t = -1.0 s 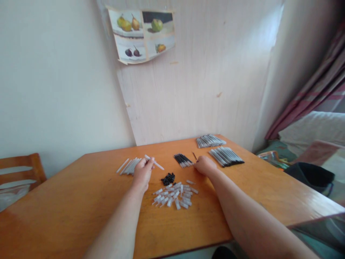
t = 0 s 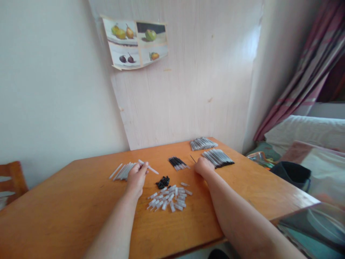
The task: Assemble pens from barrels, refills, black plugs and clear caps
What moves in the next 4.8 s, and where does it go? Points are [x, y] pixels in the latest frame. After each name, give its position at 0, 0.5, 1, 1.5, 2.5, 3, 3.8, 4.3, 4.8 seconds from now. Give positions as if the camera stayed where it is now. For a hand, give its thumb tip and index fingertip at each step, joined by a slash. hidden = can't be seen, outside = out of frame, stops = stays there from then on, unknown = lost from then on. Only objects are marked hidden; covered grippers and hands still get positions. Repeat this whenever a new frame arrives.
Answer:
translucent white pen barrel: [148, 167] [148, 167] [148, 167] [147, 166] [157, 173] [159, 174] [161, 175] [162, 176] [159, 173]
black ink refill: [194, 160] [193, 163] [193, 163] [194, 156] [178, 157] [179, 158] [175, 163] [172, 167] hidden
left hand: [149, 163]/[149, 166] [150, 163]/[149, 166] [149, 163]/[149, 166] [147, 161]/[148, 164] [163, 170]/[166, 167] [164, 171]/[168, 169] [168, 174]/[172, 172] [169, 175]/[172, 175] [165, 172]/[168, 171]
right hand: [197, 166]/[200, 165] [196, 168]/[199, 165] [199, 167]/[200, 166] [197, 161]/[197, 164] [185, 152]/[183, 151] [183, 154]/[182, 153] [181, 156]/[180, 152] [175, 161]/[177, 163] [174, 170]/[175, 174]

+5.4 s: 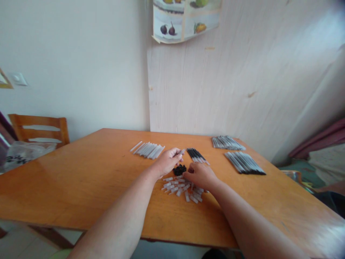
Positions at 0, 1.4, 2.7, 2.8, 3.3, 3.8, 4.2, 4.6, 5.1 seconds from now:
translucent white pen barrel: [176, 156] [176, 156] [180, 159] [180, 159] [180, 159] [180, 160] stops
left hand: [183, 156]/[184, 156] [182, 156]/[184, 157] [189, 160]/[189, 162] [189, 160]/[189, 162] [189, 161]/[190, 162] [189, 162]/[190, 163] [188, 163]/[190, 165] stops
right hand: [185, 174]/[190, 175] [191, 170]/[193, 173] [194, 154]/[195, 156] [194, 154]/[195, 155] [195, 153]/[195, 157] [194, 155]/[192, 158] [193, 156]/[193, 160] [193, 158]/[195, 163] [192, 157]/[196, 164]

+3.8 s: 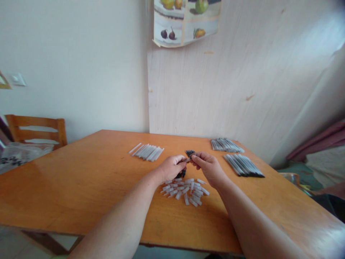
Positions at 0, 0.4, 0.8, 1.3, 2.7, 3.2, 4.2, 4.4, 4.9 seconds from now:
right hand: [193, 157]/[192, 161] [193, 158]/[193, 163] [193, 160]/[194, 165] [192, 159]/[195, 167] [192, 159]/[195, 168] [192, 160]/[194, 166] [196, 156]/[198, 165] stops

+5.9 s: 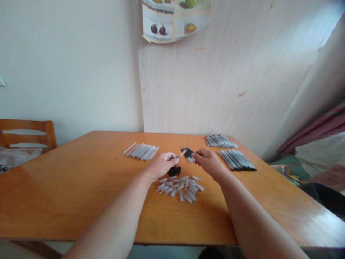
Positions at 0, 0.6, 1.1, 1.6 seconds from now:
translucent white pen barrel: [178, 157] [172, 154] [168, 151] [164, 148]
small black pen plug: [187, 149] [177, 141] [167, 137] [153, 138]
clear pen cap: hidden [194, 175] [194, 163] [183, 161]
left hand: [180, 160]/[179, 164] [175, 154]/[175, 156] [172, 150]/[170, 151] [168, 147]/[165, 148]
right hand: [193, 155]/[195, 160] [198, 177]/[197, 175] [196, 167]/[194, 165] [184, 162]/[186, 162]

